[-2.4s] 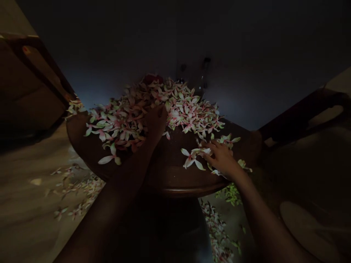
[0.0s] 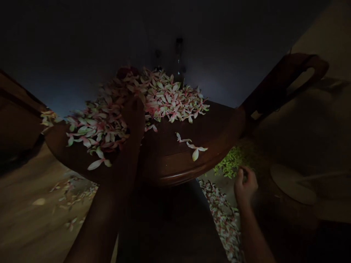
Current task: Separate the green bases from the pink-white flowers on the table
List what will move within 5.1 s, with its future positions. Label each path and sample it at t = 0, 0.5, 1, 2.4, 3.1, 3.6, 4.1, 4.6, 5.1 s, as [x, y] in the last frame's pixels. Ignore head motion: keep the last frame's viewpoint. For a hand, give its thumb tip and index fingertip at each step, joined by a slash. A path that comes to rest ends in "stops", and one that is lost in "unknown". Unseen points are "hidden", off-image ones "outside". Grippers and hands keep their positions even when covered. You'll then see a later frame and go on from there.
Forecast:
pink-white flower: hidden hidden hidden [170, 110] [187, 100] hidden hidden hidden hidden
left hand: [139, 100]/[143, 103] [141, 101]/[144, 102] [147, 101]/[149, 102] [169, 109]/[169, 105] [141, 97]/[142, 97] [146, 95]/[149, 96] [149, 96]/[149, 94] [164, 106]/[166, 103] [166, 107]/[169, 105]
right hand: [241, 171]/[238, 165] [198, 154]/[191, 152] [221, 203]/[218, 201] [169, 106]/[170, 110] [195, 93]/[194, 98] unknown

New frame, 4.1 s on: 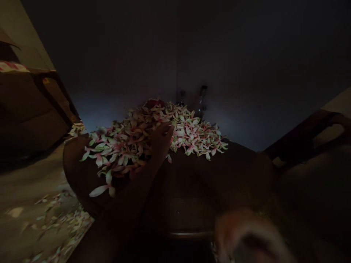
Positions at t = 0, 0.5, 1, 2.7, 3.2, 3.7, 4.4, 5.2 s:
left hand: [173, 126]/[173, 124] [185, 137]/[188, 135] [187, 139]/[190, 137] [170, 127]/[172, 135] [172, 129]/[175, 136] [175, 129]/[175, 126] [185, 140]/[192, 137] [187, 140]/[190, 136]
right hand: [225, 203]/[209, 206] [189, 140]/[186, 145] [190, 138]/[188, 143] unknown

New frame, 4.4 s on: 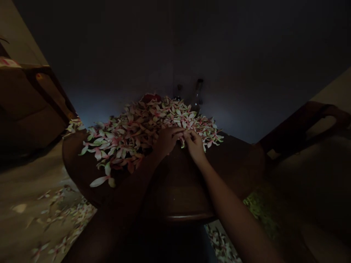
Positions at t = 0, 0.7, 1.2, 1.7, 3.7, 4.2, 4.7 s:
left hand: [181, 133]/[187, 131] [183, 134]/[185, 130] [183, 135]/[186, 134] [183, 135]/[185, 137] [165, 125]/[168, 126] [170, 125]/[173, 124] [182, 131]/[184, 130]

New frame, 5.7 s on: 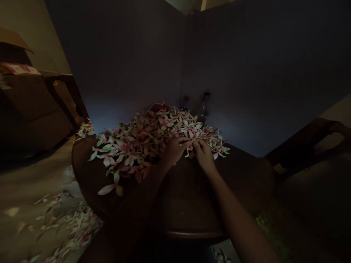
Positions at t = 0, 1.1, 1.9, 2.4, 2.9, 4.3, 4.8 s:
pink-white flower: [190, 146] [316, 219] hidden hidden hidden hidden hidden
pink-white flower: hidden hidden hidden hidden [194, 146] [238, 160] hidden
left hand: [190, 142]/[193, 144] [172, 130]/[174, 136] [179, 132]/[179, 138] [180, 133]/[181, 137] [193, 145]/[197, 141] [168, 135]/[165, 129] [171, 131]/[170, 130]
right hand: [194, 141]/[192, 148] [326, 226]/[307, 220] unknown

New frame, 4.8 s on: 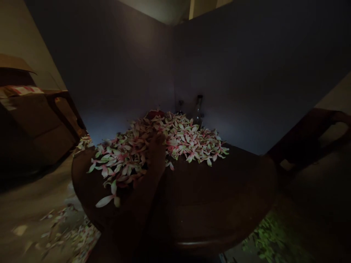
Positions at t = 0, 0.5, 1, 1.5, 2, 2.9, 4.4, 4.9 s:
pink-white flower: hidden hidden [183, 147] [187, 148] [186, 147] [213, 165] hidden hidden
left hand: [165, 137]/[165, 135] [171, 135]/[170, 137] [183, 144]/[185, 143] [186, 147]/[188, 144] [183, 143]/[185, 143] [164, 136]/[163, 134] [172, 136]/[174, 138] [186, 147]/[188, 144]

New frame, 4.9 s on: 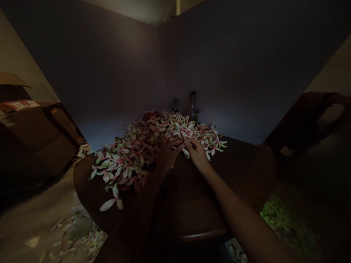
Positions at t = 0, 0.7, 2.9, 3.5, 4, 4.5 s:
left hand: [183, 145]/[184, 142] [181, 144]/[184, 143] [176, 141]/[178, 140] [182, 146]/[184, 144] stops
right hand: [185, 141]/[184, 148] [185, 143]/[185, 147] [244, 161]/[248, 151] [186, 145]/[185, 150] [184, 145]/[185, 150] unknown

